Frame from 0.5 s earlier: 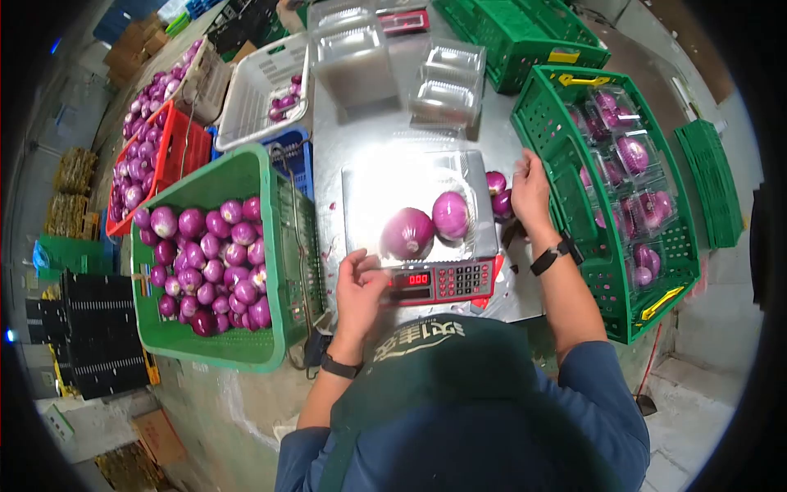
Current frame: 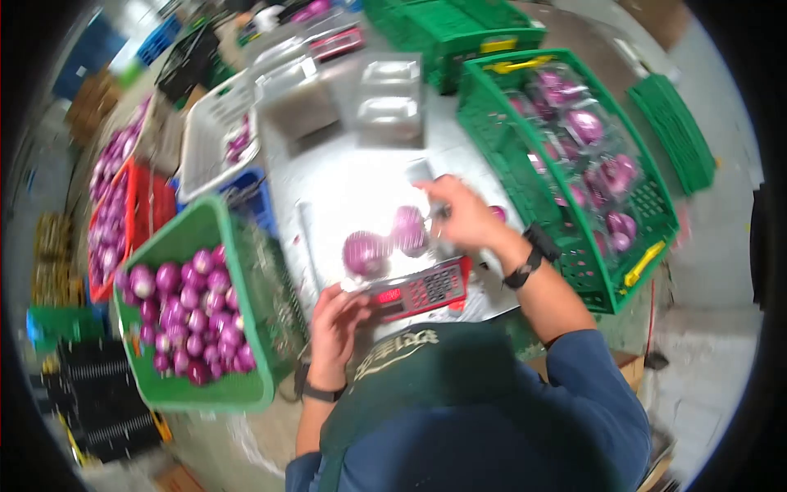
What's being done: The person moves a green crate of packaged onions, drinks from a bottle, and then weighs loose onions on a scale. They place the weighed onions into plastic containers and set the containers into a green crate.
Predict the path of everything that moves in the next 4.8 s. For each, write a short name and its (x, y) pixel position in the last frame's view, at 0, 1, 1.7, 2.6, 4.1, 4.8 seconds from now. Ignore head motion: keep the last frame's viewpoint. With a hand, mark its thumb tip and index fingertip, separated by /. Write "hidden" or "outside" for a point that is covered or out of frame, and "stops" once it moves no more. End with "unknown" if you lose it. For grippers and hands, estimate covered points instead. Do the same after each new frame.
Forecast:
clear clamshell pack of two onions: (386, 244) (509, 208) (638, 218) stops
clear plastic clamshell container: (390, 98) (390, 98) (390, 98) (390, 98) (327, 232) (391, 220)
large purple onion: hidden hidden hidden hidden (197, 274) (352, 219)
left hand: (339, 295)/(344, 286) (469, 293)/(463, 280) (387, 288)/(379, 277) (182, 333)/(175, 335) (195, 280)/(202, 254) (261, 301)/(258, 288)
right hand: (437, 222)/(418, 183) (545, 218)/(565, 209) (635, 225)/(653, 215) (392, 156)/(390, 145) (257, 294)/(240, 236) (341, 227)/(352, 192)

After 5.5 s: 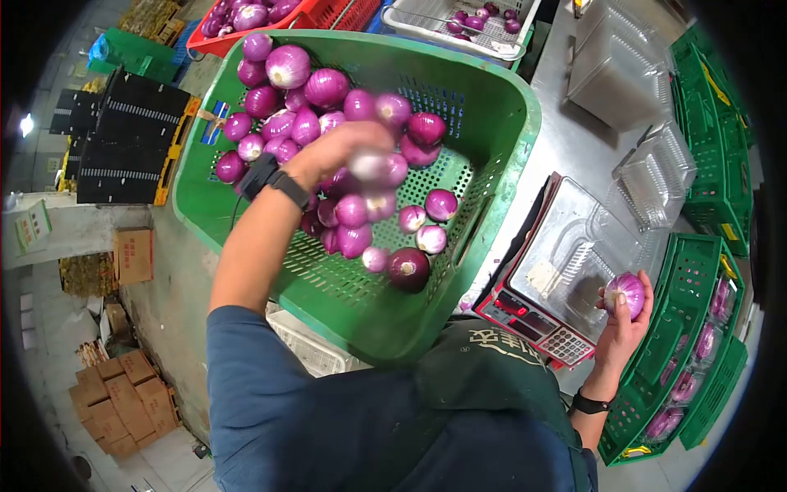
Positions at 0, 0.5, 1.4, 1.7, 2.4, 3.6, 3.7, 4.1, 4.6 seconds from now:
clear plastic clamshell container: (584, 262) (584, 262) (584, 262) (584, 262) (584, 262) (590, 271) (586, 268) (576, 257) (569, 272)
large purple onion: (625, 295) (630, 305) (609, 318) (604, 319) (610, 317) stops
small pale onion: (368, 166) hidden hidden hidden (601, 300) (590, 300) stops
medium purple onion: (352, 210) (358, 206) (641, 309) (644, 317) stops
left hand: (387, 151)/(392, 147) (362, 222)/(357, 185) (614, 309)/(637, 277) (624, 294)/(642, 273) (614, 321)/(620, 288) (596, 322)/(603, 284) (588, 315)/(578, 276) (558, 297)/(552, 275) (575, 314)/(571, 310)
right hand: (621, 295)/(639, 273) (624, 308)/(645, 285) (607, 341)/(632, 318) (608, 345)/(631, 325) (611, 335)/(635, 323) (655, 311)/(666, 302) (660, 298)/(667, 290) (658, 270)/(667, 251) (619, 353)/(628, 331)

